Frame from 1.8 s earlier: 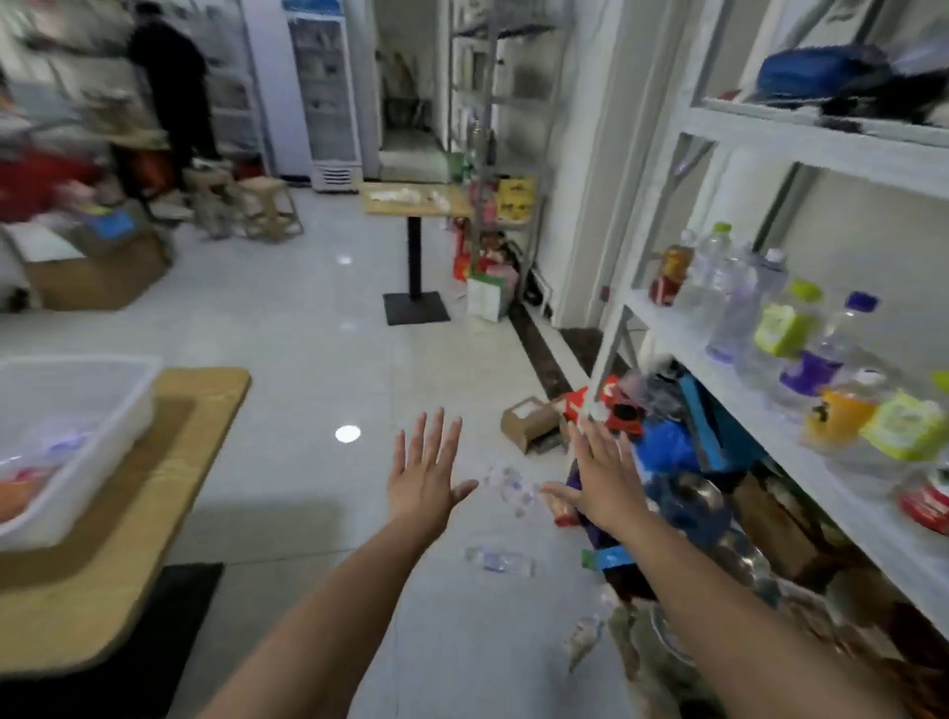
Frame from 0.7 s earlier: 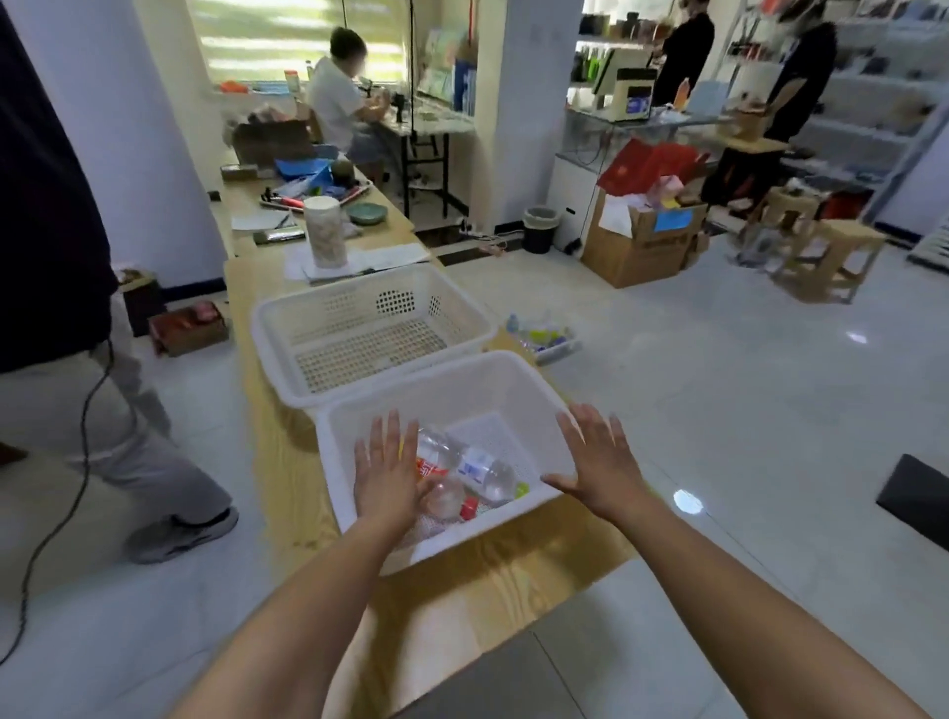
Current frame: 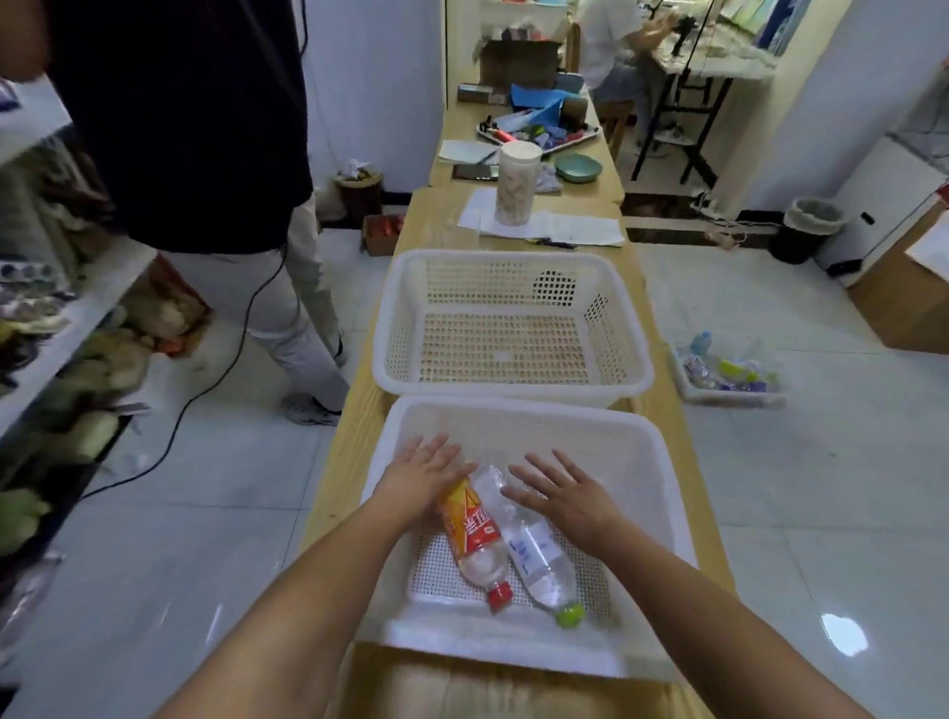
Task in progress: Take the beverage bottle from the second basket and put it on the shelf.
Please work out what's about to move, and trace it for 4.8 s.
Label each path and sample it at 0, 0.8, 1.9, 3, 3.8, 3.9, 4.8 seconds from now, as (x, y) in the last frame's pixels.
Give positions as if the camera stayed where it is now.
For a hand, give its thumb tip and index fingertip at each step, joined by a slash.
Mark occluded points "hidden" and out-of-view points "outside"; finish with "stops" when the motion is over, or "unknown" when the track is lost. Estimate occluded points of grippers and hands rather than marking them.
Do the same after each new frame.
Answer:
red-capped iced tea bottle: (474, 538) (472, 547) (500, 527) (465, 477) (620, 555) (660, 625) hidden
green-capped clear water bottle: (534, 551) (545, 550) (595, 532) (558, 527) outside outside hidden
left hand: (453, 504)/(475, 452) (457, 517)/(482, 471) (467, 530)/(470, 478) (492, 508)/(469, 464) (628, 626)/(619, 552) outside/(649, 631) unknown
right hand: (550, 504)/(501, 478) (560, 531)/(520, 506) (589, 549)/(590, 493) (534, 512)/(540, 498) outside/(714, 716) outside unknown

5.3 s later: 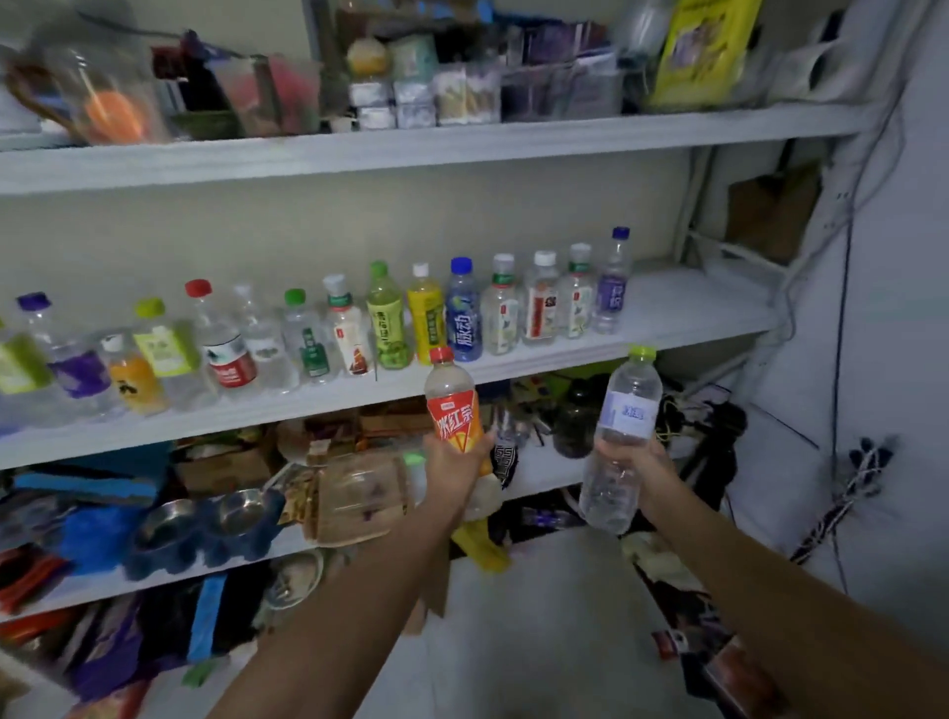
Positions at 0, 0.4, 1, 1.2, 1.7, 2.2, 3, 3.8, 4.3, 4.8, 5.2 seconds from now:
red-capped iced tea bottle: (457, 422) (554, 343) (664, 299) (682, 274) (673, 264) (655, 265) (651, 270) (644, 271) (651, 272) (651, 272) hidden
green-capped clear water bottle: (621, 440) (660, 383) (733, 317) (733, 291) (702, 269) (687, 275) (687, 272) (677, 273) (680, 274) hidden hidden
left hand: (493, 431)/(452, 434) (574, 377)/(553, 365) (676, 329)/(647, 313) (690, 305)/(664, 288) (675, 296)/(652, 281) (666, 300)/(634, 285) (657, 312)/(633, 302) (646, 316)/(625, 303) (673, 344)/(643, 316) (512, 410)/(480, 373) (270, 596)/(170, 595)
right hand: (593, 448)/(604, 434) (636, 397)/(647, 386) (706, 330)/(719, 321) (709, 306)/(718, 291) (682, 292)/(688, 270) (674, 320)/(681, 296) (671, 315)/(684, 293) (663, 317)/(674, 295) (676, 343)/(699, 313) (526, 402)/(517, 356) (292, 556)/(249, 495)

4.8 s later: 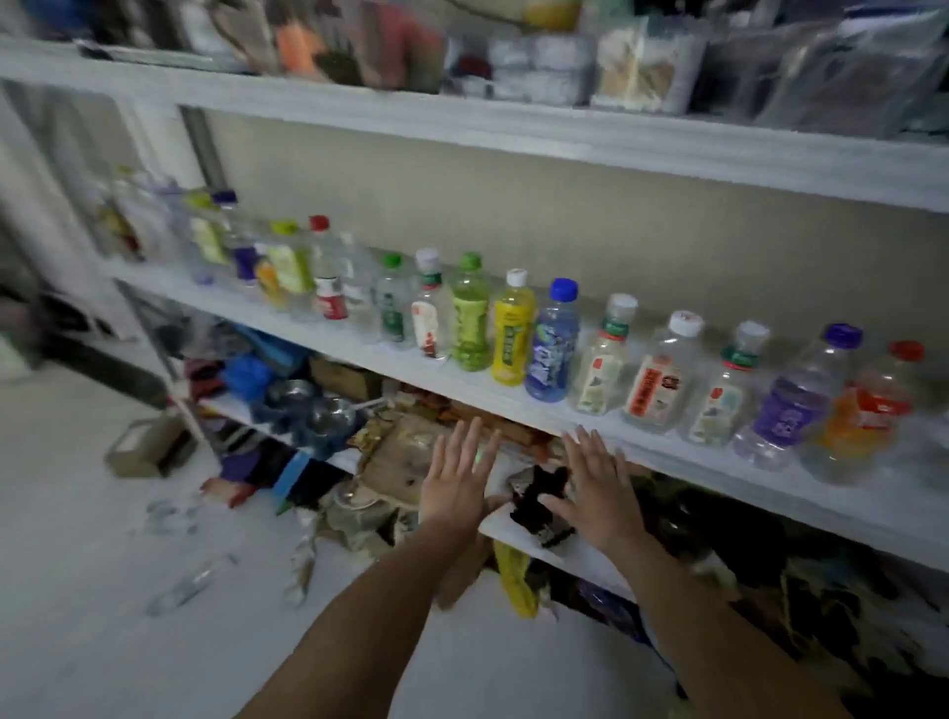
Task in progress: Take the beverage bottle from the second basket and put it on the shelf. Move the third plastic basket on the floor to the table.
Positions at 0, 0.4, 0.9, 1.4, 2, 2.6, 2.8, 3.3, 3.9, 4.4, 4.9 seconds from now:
left hand: (512, 487)/(498, 425) (147, 525)/(76, 476) outside outside outside outside outside unknown
right hand: (539, 487)/(566, 427) (198, 500)/(208, 426) outside outside outside outside outside outside unknown

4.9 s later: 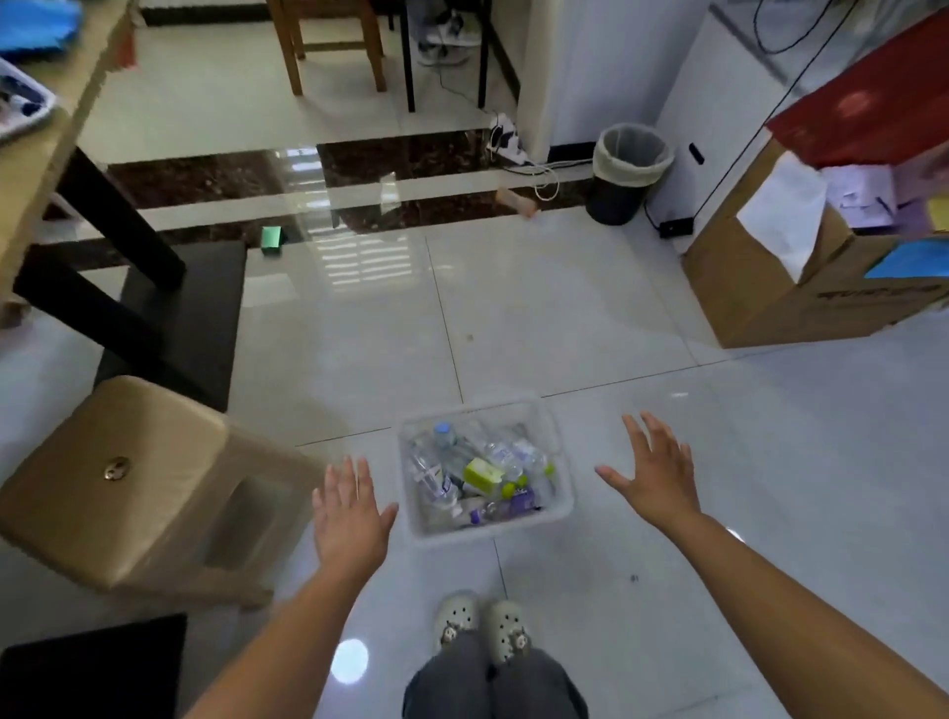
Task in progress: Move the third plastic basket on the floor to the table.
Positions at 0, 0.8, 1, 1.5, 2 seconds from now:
left hand: (390, 493)/(356, 453) (416, 486)/(387, 448) (414, 484)/(380, 459) (403, 499)/(388, 493) (367, 494)/(344, 482)
right hand: (600, 462)/(630, 413) (532, 478)/(558, 433) (531, 457)/(561, 436) (557, 442)/(557, 449) (594, 424)/(598, 429)

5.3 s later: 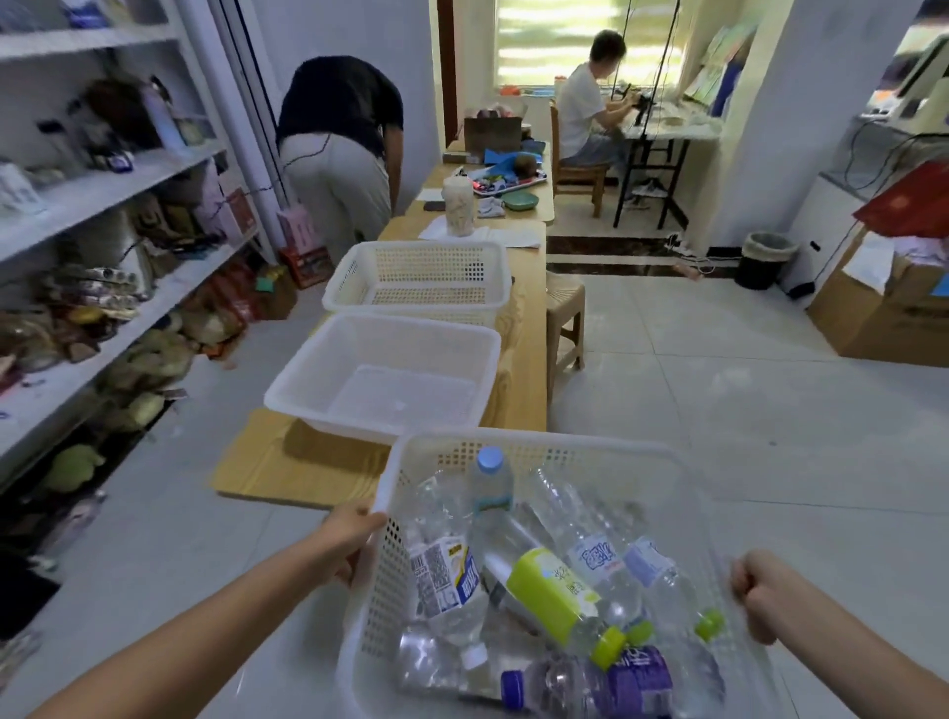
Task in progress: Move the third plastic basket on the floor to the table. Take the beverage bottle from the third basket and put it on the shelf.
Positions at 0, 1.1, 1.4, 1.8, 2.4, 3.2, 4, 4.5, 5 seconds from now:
white perforated plastic basket of bottles: (552, 586) (368, 463) (385, 413) (389, 381) (382, 374) stops
white-capped bottle with blue and yellow label: (446, 575) (446, 575) (446, 575) (446, 575) (446, 575) (335, 382) (344, 384) stops
jasmine tea bottle with lime-green label: (546, 587) (546, 587) (546, 587) (546, 587) (546, 587) (376, 359) (405, 357) (429, 348) (410, 343)
left hand: (381, 513)/(381, 524) (261, 420)/(261, 432) (277, 379)/(279, 390) (290, 338)/(286, 352) (306, 369)/(338, 333) (320, 355)/(347, 341) (321, 379)/(340, 349) (323, 396)/(337, 365) (324, 396)/(334, 384)
right hand: (750, 595)/(758, 578) (491, 430)/(491, 434) (500, 381)/(487, 379) (487, 354)/(494, 367) (440, 400)/(446, 378) (390, 370)/(410, 359) (434, 320)/(444, 332) (428, 323)/(474, 328) (394, 331)/(427, 296)

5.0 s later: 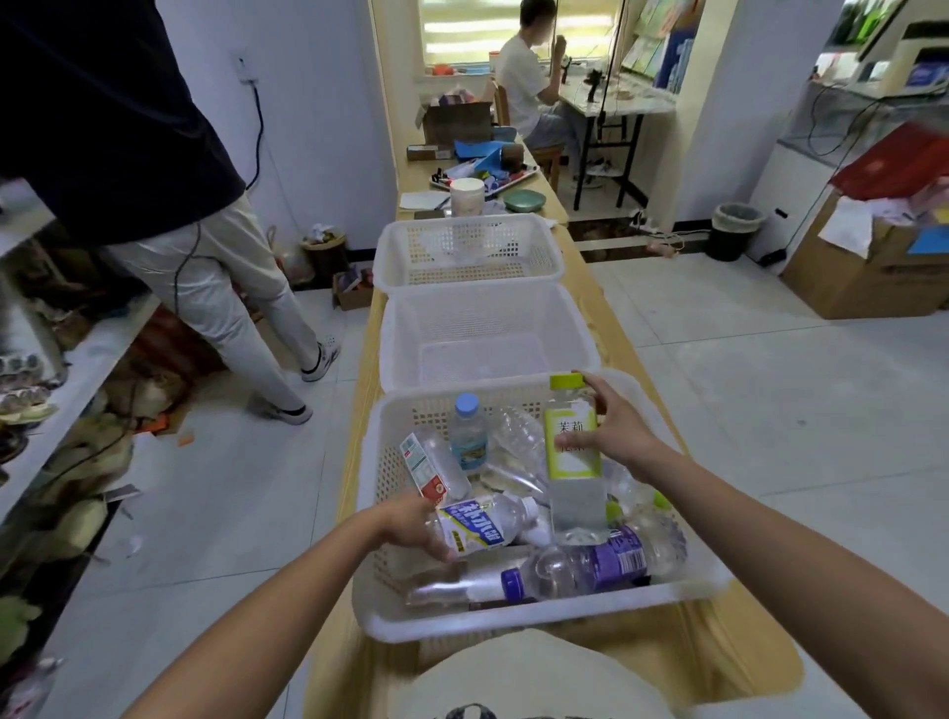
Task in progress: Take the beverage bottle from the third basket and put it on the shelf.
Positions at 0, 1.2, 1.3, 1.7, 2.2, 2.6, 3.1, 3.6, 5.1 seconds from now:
white-capped bottle with blue and yellow label: (474, 525) (467, 498) (466, 497) (558, 465) outside outside hidden hidden hidden
jasmine tea bottle with lime-green label: (574, 457) (550, 453) (564, 456) (684, 476) outside hidden hidden hidden hidden
left hand: (459, 555)/(446, 518) (451, 545)/(431, 535) (452, 545)/(436, 529) (573, 555)/(570, 546) outside unknown
right hand: (553, 445)/(571, 379) (545, 510)/(554, 515) (563, 520)/(563, 524) (692, 590)/(675, 566) outside unknown

